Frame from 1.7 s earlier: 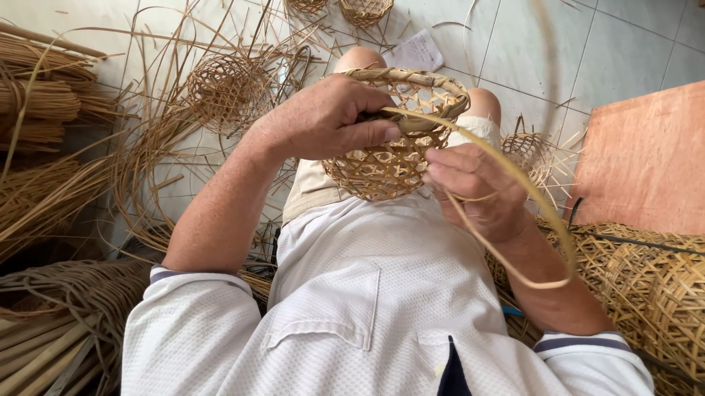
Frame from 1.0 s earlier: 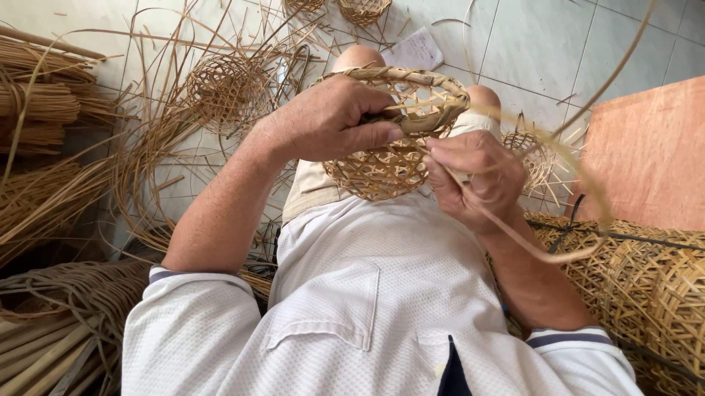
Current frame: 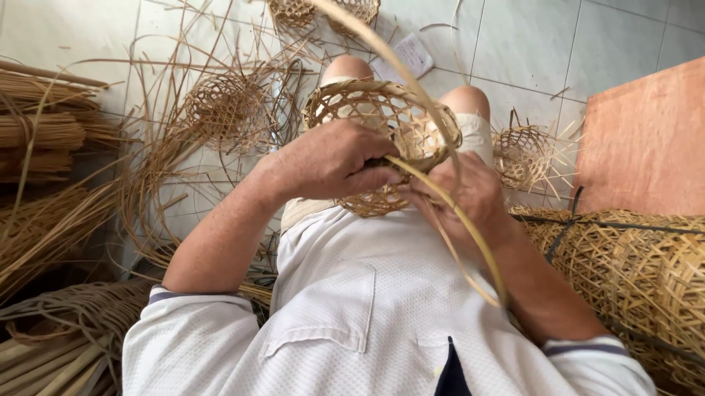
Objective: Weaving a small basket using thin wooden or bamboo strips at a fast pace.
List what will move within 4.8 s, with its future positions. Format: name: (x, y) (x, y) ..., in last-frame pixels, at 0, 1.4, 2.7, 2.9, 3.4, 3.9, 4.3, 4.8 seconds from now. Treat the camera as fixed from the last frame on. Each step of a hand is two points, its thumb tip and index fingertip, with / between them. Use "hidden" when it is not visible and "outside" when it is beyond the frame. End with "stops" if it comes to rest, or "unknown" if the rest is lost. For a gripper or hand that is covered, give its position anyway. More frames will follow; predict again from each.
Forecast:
small woven bamboo basket: (381, 143) (384, 151) (374, 156) (372, 156) (367, 150) (375, 152) (380, 158) (378, 150)
long thin bamboo strip: (468, 225) (464, 80) (421, 65) (433, 101) (387, 119) (422, 98) (461, 112) (401, 142)
left hand: (402, 175)/(381, 175) (386, 204)/(385, 189) (364, 200)/(368, 181) (363, 198)/(370, 180) (356, 191)/(365, 179) (364, 195)/(371, 181) (353, 208)/(368, 190) (365, 216)/(363, 202)
right hand: (406, 196)/(415, 185) (494, 0)/(490, 24) (516, 3)/outside (415, 120)/(383, 111) (539, 2)/(562, 2) (651, 42)/(674, 17) (478, 133)/(466, 110) (477, 109)/(475, 111)

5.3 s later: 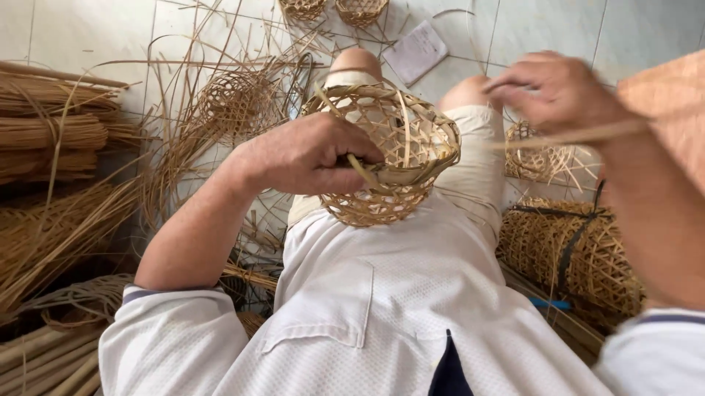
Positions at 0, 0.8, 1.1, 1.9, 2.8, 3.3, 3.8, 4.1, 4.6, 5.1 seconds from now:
small woven bamboo basket: (382, 152) (370, 138) (382, 138) (384, 141) (384, 131) (384, 131) (378, 128) (377, 123) (373, 120) (369, 123)
long thin bamboo strip: (540, 141) (447, 176) (442, 101) (461, 103) (446, 90) (457, 100) (453, 97) (457, 99) stops
left hand: (365, 182)/(376, 171) (382, 198)/(385, 186) (365, 189)/(380, 173) (360, 186)/(371, 185) (366, 194)/(370, 162) (365, 203)/(371, 172) (392, 211)/(389, 168) (381, 199)/(376, 167) (380, 196)/(376, 154) (378, 202)/(351, 178)
right hand: (500, 95)/(494, 95) (402, 135)/(414, 138) (437, 106)/(440, 110) (461, 107)/(456, 99) (463, 60)/(454, 68) (483, 53)/(477, 69) (474, 60)/(469, 75) (488, 56)/(474, 70) (491, 50)/(476, 77) (491, 55)/(477, 77)

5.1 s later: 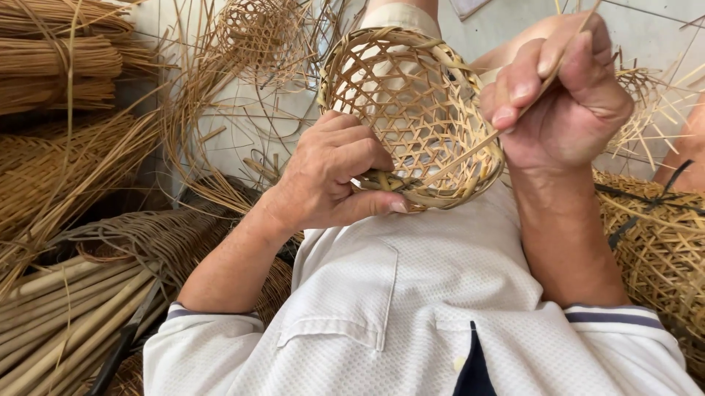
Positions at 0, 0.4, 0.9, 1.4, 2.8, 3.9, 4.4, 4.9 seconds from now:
small woven bamboo basket: (411, 117) (410, 126) (413, 122) (411, 122) (429, 126) (434, 132) (440, 132) (446, 121)
long thin bamboo strip: (529, 103) (528, 104) (530, 92) (540, 58) (597, 103) (464, 104) (523, 45) (482, 96)
left hand: (411, 212)/(383, 178) (378, 212)/(387, 158) (380, 192)/(383, 174) (405, 148)/(416, 115) (417, 180)/(427, 145) (435, 183)/(451, 138) (448, 194)/(433, 156) (443, 199)/(442, 159)
right hand: (584, 45)/(559, 73) (576, 52)/(550, 79) (586, 31)/(560, 62) outside/(566, 26) (501, 80)/outside (482, 161)/(500, 186) (476, 176)/(496, 195) (452, 203)/(475, 219)

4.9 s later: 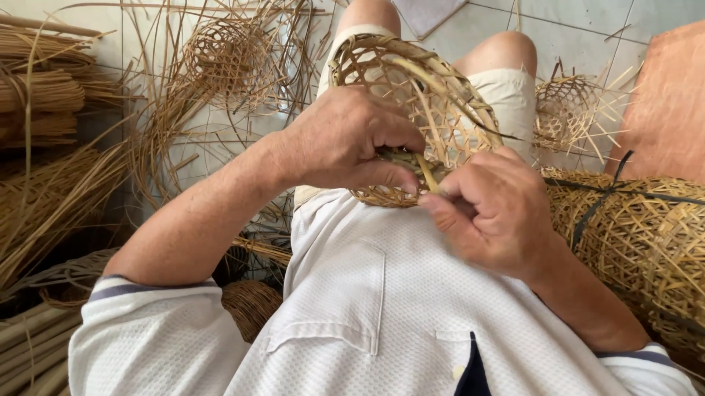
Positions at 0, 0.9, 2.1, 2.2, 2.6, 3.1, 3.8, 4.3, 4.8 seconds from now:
small woven bamboo basket: (414, 119) (416, 97) (412, 103) (411, 106) (409, 109) (415, 118) (413, 121) (410, 119) (406, 117)
long thin bamboo strip: (446, 93) (453, 104) (393, 85) (395, 87) (452, 81) (476, 68) (496, 72) (487, 74) (497, 65)
left hand: (418, 194)/(413, 156) (417, 192)/(410, 149) (435, 179)/(394, 154) (430, 178)/(394, 151) (423, 167)/(395, 149) (423, 166)/(393, 154) (396, 180)/(401, 143) (402, 210)/(411, 152) (431, 190)/(421, 147)
right hand: (426, 197)/(450, 211) (412, 192)/(441, 206) (406, 177)/(441, 189) (404, 181)/(441, 189) (465, 126)/(471, 116) (476, 65)/(454, 91) (495, 72)/(475, 100) (483, 75)/(467, 106) (489, 70)/(464, 104)

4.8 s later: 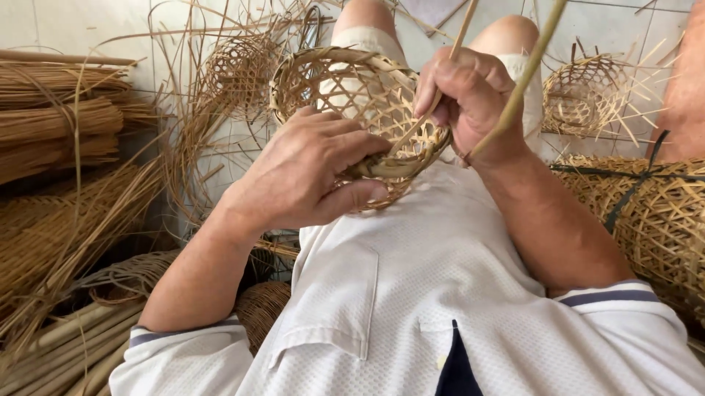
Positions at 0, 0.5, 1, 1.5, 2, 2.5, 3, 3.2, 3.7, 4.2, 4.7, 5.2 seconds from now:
small woven bamboo basket: (363, 123) (363, 126) (368, 125) (389, 127) (379, 127) (377, 126) (370, 129) (371, 127) (379, 127) (381, 132) (386, 134) (374, 134)
long thin bamboo strip: (452, 61) (482, 64) (483, 46) (495, 52) (488, 56) (484, 102) (464, 48) (525, 145) (525, 248) (506, 235) (489, 233) (473, 230)
left hand: (391, 192)/(387, 150) (365, 176)/(376, 145) (371, 170)/(383, 117) (374, 166)/(381, 134) (412, 178)/(380, 159) (408, 168)/(380, 154) (409, 170)/(379, 150) (407, 176)/(379, 157) (401, 175)/(375, 159) (395, 183)/(372, 159) (350, 199)/(359, 145) (383, 175)/(359, 154)
right hand: (444, 66)/(426, 102) (457, 93)/(422, 124) (461, 75)/(426, 113) (463, 83)/(422, 119) (466, 93)/(427, 123) (461, 129)/(432, 139) (408, 129)/(395, 139) (415, 177)/(401, 170) (429, 208)/(414, 183) (420, 180)/(407, 177) (411, 193)/(395, 170) (401, 186)/(388, 168)

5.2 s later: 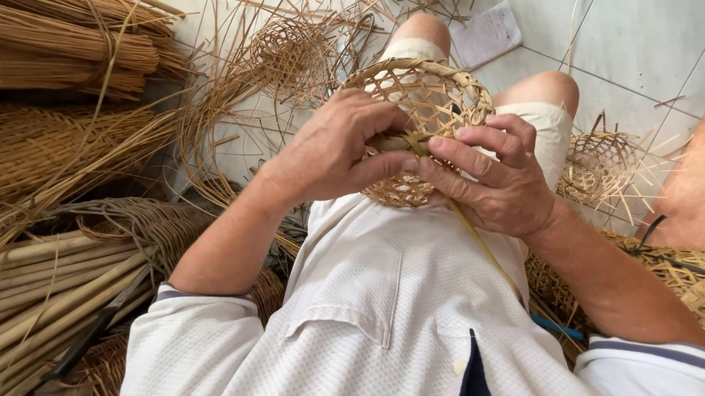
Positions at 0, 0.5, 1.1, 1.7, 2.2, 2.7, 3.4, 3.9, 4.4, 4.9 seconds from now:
small woven bamboo basket: (416, 130) (403, 94) (396, 85) (394, 88) (398, 91) (416, 93) (417, 131) (378, 152) (400, 140) (392, 91)
long thin bamboo strip: (483, 246) (488, 246) (482, 236) (483, 241) (477, 248) (478, 227) (453, 231) (440, 234) (451, 224) (463, 212)
left hand: (417, 169)/(398, 144) (408, 173)/(385, 128) (398, 167)/(382, 134) (361, 172)/(361, 127) (414, 185)/(393, 139) (432, 167)/(403, 149) (407, 164)/(395, 140) (367, 149)/(354, 151) (375, 156)/(368, 145) (399, 164)/(379, 134)
right hand: (423, 188)/(417, 167) (437, 224)/(429, 188) (432, 224)/(423, 188) (439, 231)/(428, 197) (429, 226)/(419, 195) (463, 213)/(459, 206) (438, 178)/(441, 196) (396, 184)/(411, 199) (406, 185)/(417, 200) (411, 198)/(418, 185)

